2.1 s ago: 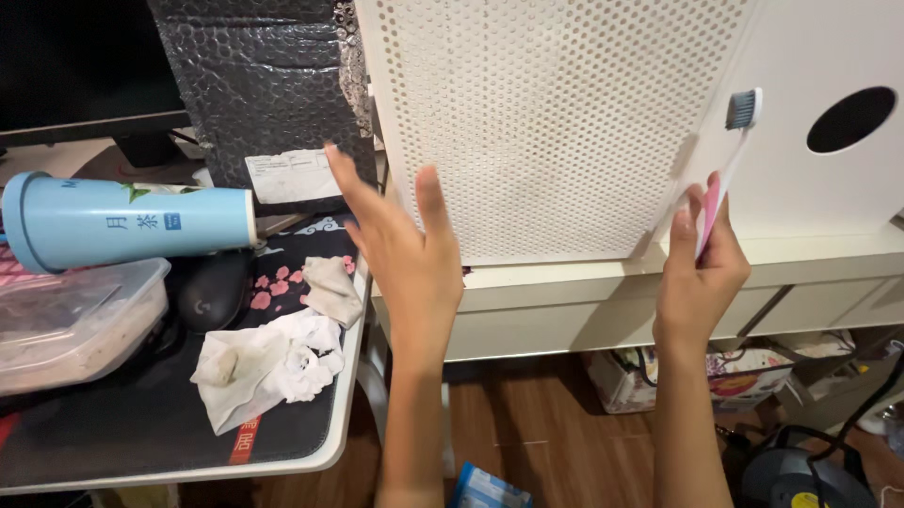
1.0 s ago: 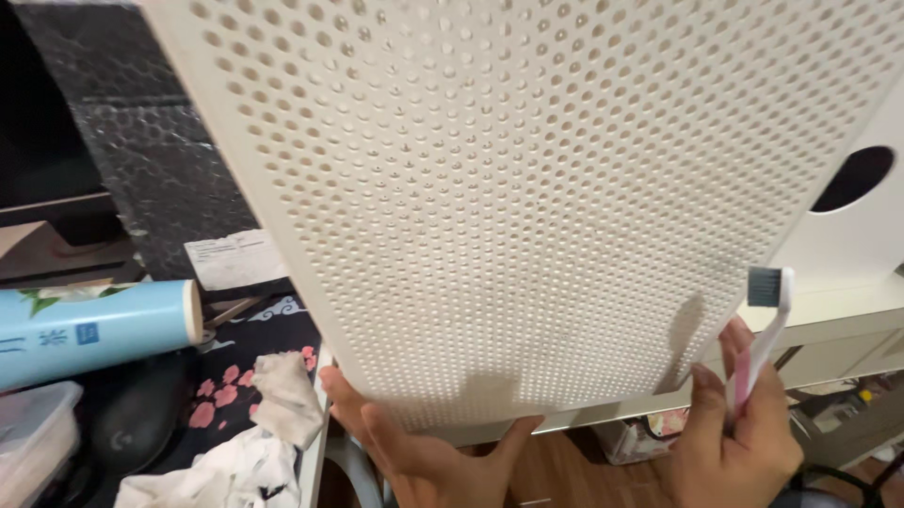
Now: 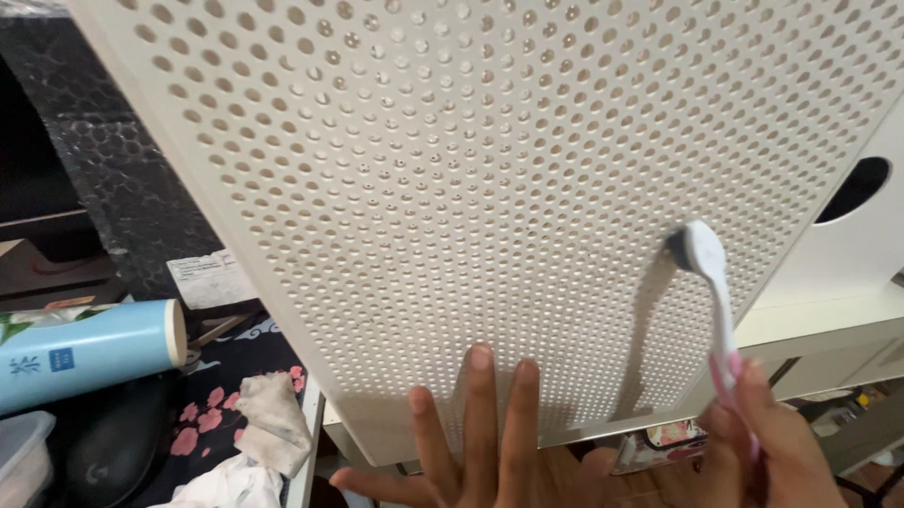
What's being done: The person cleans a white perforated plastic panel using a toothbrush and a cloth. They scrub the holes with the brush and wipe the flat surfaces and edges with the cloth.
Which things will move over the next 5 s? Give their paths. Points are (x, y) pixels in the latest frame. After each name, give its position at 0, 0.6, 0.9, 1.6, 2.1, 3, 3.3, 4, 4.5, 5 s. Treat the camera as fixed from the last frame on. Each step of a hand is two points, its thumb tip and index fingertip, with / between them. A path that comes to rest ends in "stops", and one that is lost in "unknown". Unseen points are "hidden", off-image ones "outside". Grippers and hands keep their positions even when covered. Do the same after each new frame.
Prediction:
pink and white toothbrush: (725, 346) (697, 307) (671, 296) (629, 273) (673, 296) (559, 338) (539, 326) (554, 323) (503, 325) (565, 322)
white perforated plastic panel: (494, 212) (531, 198) (540, 197) (539, 190) (543, 191) (546, 187) (535, 188) (519, 182) (519, 182) (534, 177)
left hand: (605, 446)/(518, 367) (598, 442)/(518, 361) (577, 430)/(496, 357) (570, 439)/(485, 363) (570, 432)/(487, 364) (516, 455)/(426, 389) (500, 443)/(415, 391) (472, 450)/(367, 406) (481, 451)/(363, 409) (488, 448)/(368, 403)
right hand: (717, 422)/(727, 389) (700, 401)/(730, 343) (679, 377)/(704, 320) (630, 359)/(654, 308) (668, 381)/(693, 315) (567, 421)/(583, 367) (565, 393)/(571, 345) (563, 389)/(569, 330) (525, 390)/(529, 348) (574, 387)/(577, 340)

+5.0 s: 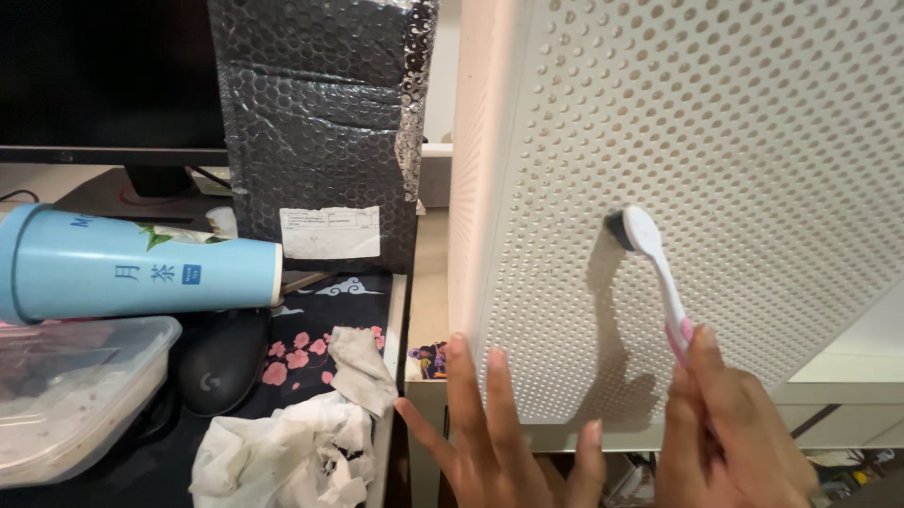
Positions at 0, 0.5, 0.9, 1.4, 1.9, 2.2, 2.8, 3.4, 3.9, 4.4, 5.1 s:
pink and white toothbrush: (675, 313) (655, 344) (661, 350) (649, 357) (655, 345) (657, 348) (647, 351) (659, 362) (634, 369) (607, 365) (642, 362)
white perforated plastic panel: (671, 183) (676, 188) (682, 193) (677, 191) (666, 202) stops
left hand: (581, 421)/(490, 359) (577, 421)/(478, 359) (578, 423)/(478, 360) (579, 442)/(518, 363) (568, 418)/(511, 361) (571, 416)/(509, 362) (566, 407)/(506, 362) (560, 419)/(504, 369) (559, 410)/(494, 377) (553, 405)/(500, 371) (565, 407)/(499, 372)
right hand: (675, 373)/(690, 329) (662, 396)/(681, 355) (674, 399)/(689, 361) (661, 397)/(673, 359) (664, 388)/(684, 353) (667, 395)/(689, 358) (661, 399)/(675, 363) (674, 409)/(680, 368) (648, 398)/(665, 363) (617, 403)/(633, 367) (651, 398)/(670, 368)

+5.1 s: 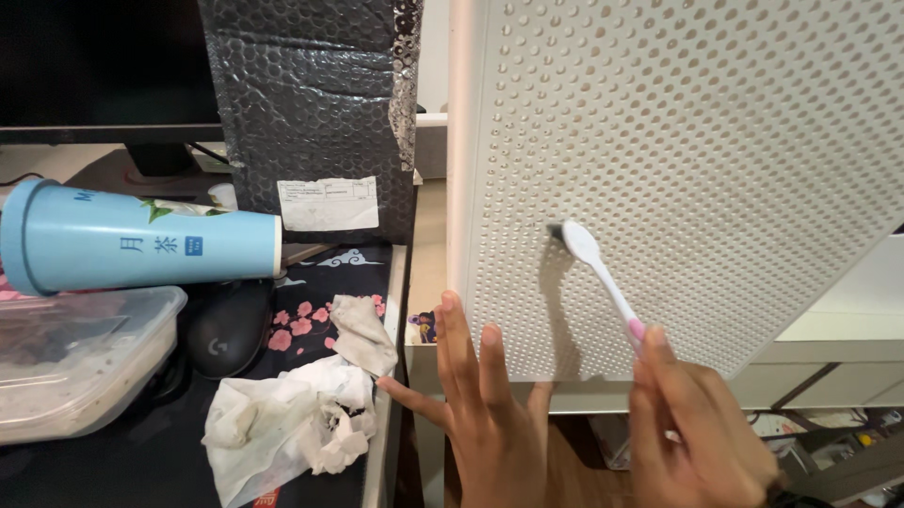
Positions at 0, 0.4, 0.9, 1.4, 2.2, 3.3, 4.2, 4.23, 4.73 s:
pink and white toothbrush: (631, 322) (607, 328) (613, 326) (615, 332) (631, 320) (693, 340) (698, 344) (706, 340) (704, 326)
white perforated plastic panel: (657, 167) (654, 167) (649, 168) (653, 171) (653, 173) (637, 179) (626, 180) (627, 180) (616, 179)
left hand: (559, 369)/(489, 332) (552, 370)/(484, 336) (554, 377)/(482, 332) (554, 371)/(483, 332) (550, 375)/(481, 332) (556, 382)/(483, 324) (556, 381)/(479, 324) stops
right hand: (640, 357)/(657, 326) (618, 360)/(639, 329) (629, 354)/(642, 328) (629, 362)/(636, 330) (640, 355)/(659, 323) (698, 365)/(718, 339) (706, 367)/(727, 337) (709, 367)/(730, 337) (719, 362)/(730, 335)

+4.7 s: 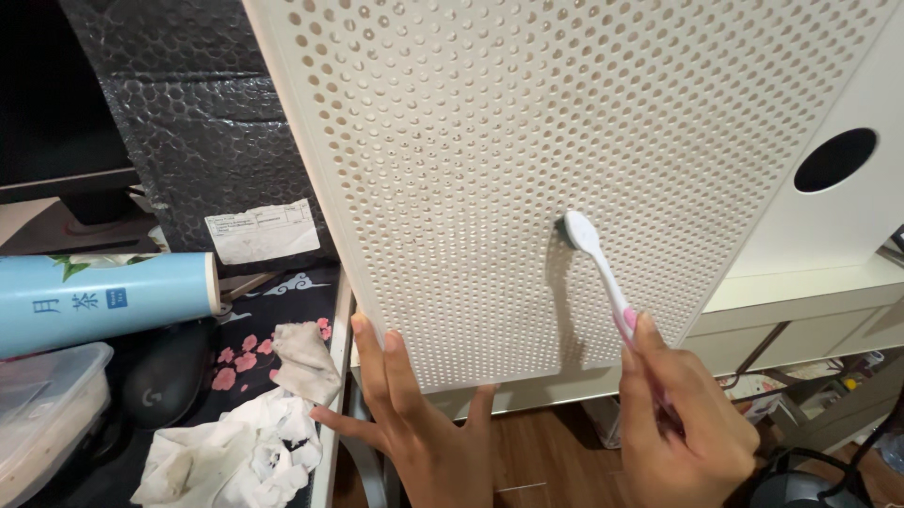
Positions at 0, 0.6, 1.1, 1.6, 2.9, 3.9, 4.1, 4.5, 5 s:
pink and white toothbrush: (624, 312) (664, 334) (675, 341) (720, 356) (727, 326) (857, 198) (802, 229) (778, 333) (651, 444)
white perforated plastic panel: (537, 172) (533, 164) (528, 172) (500, 173) (484, 195) (471, 190) (498, 176) (528, 159) (535, 174)
right hand: (641, 346)/(648, 319) (690, 369)/(640, 337) (674, 376)/(697, 343) (714, 392)/(742, 364) (725, 362)/(736, 334) (811, 264)/(874, 208) (778, 286)/(823, 236) (759, 375)/(782, 333) (659, 481)/(637, 448)

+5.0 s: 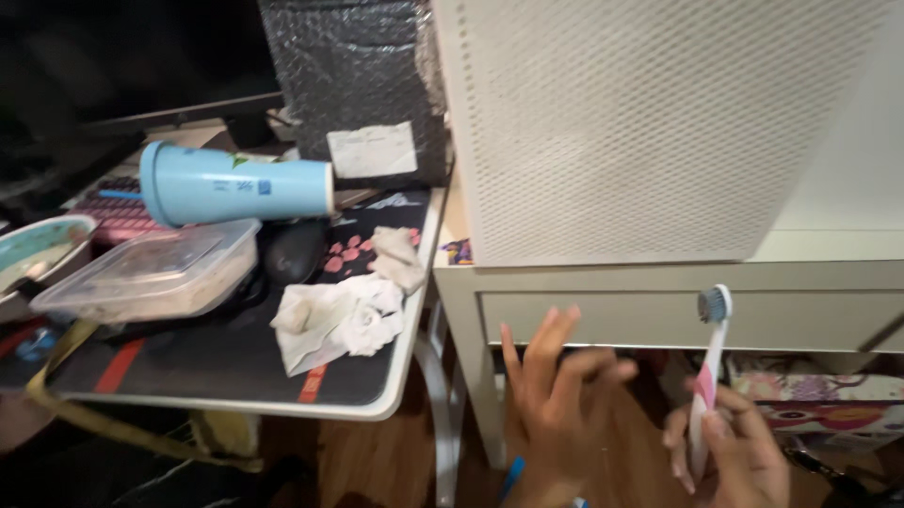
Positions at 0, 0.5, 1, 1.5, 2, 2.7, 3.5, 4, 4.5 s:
pink and white toothbrush: (706, 384) (472, 473) (354, 492) (408, 457) (524, 427) (338, 291) (333, 320) stops
white cleaning cloth: (311, 325) (311, 325) (342, 307) (503, 381) (618, 405) (668, 433) (737, 168) outside (532, 78)
white perforated plastic panel: (636, 113) (636, 113) (636, 113) (636, 113) (636, 113) (636, 113) (636, 113) (691, 60) (683, 51)
left hand: (618, 364)/(598, 349) (459, 467)/(492, 443) (344, 490)/(379, 480) (460, 449)/(447, 447) (586, 423)/(549, 417) (337, 316)/(324, 299) (580, 350)/(559, 310) (557, 304)/(529, 286) (546, 284)/(444, 243)
right hand: (709, 419)/(692, 389) (522, 449)/(521, 438) (300, 280)/(301, 270) (509, 345)/(505, 329) (672, 403)/(675, 371) (709, 438)/(670, 401) (737, 226)/(740, 179) outside (506, 137)/(479, 87)

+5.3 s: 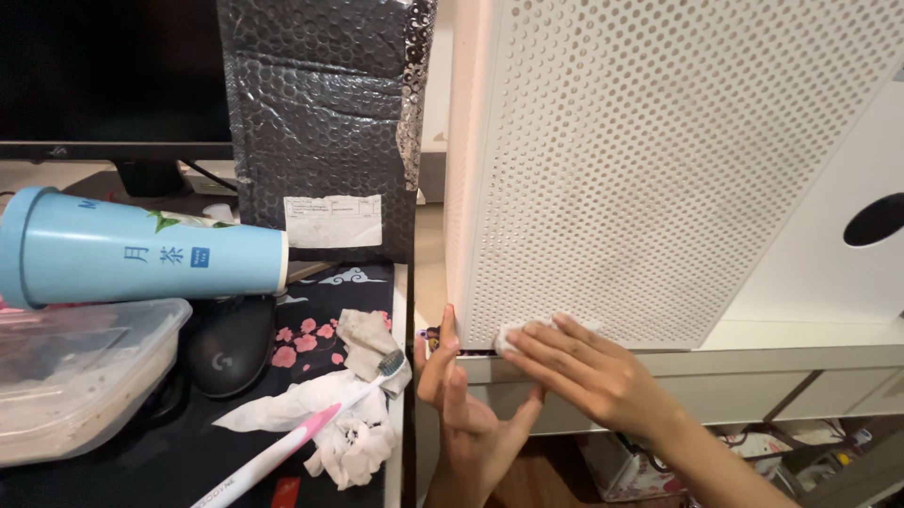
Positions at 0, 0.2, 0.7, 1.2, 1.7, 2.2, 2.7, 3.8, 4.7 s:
white cleaning cloth: (517, 339) (655, 192) (474, 268) (649, 156) (522, 334) (537, 203) (598, 223) (574, 250) (623, 207)
white perforated plastic panel: (643, 162) (637, 157) (619, 174) (618, 175) (616, 187) stops
left hand: (537, 381)/(458, 367) (539, 385)/(465, 359) (540, 376)/(463, 372) (537, 378)/(473, 366) (535, 374)/(472, 370) (533, 375)/(483, 370) (531, 374)/(481, 366) (532, 376)/(484, 365) (536, 380)/(490, 365)
right hand: (543, 369)/(515, 342) (632, 245)/(618, 211) (505, 292)/(471, 275) (644, 206)/(623, 192) (548, 353)/(526, 339) (561, 223)/(533, 210) (592, 259)/(575, 242) (560, 271)/(550, 253) (612, 248)/(605, 228)

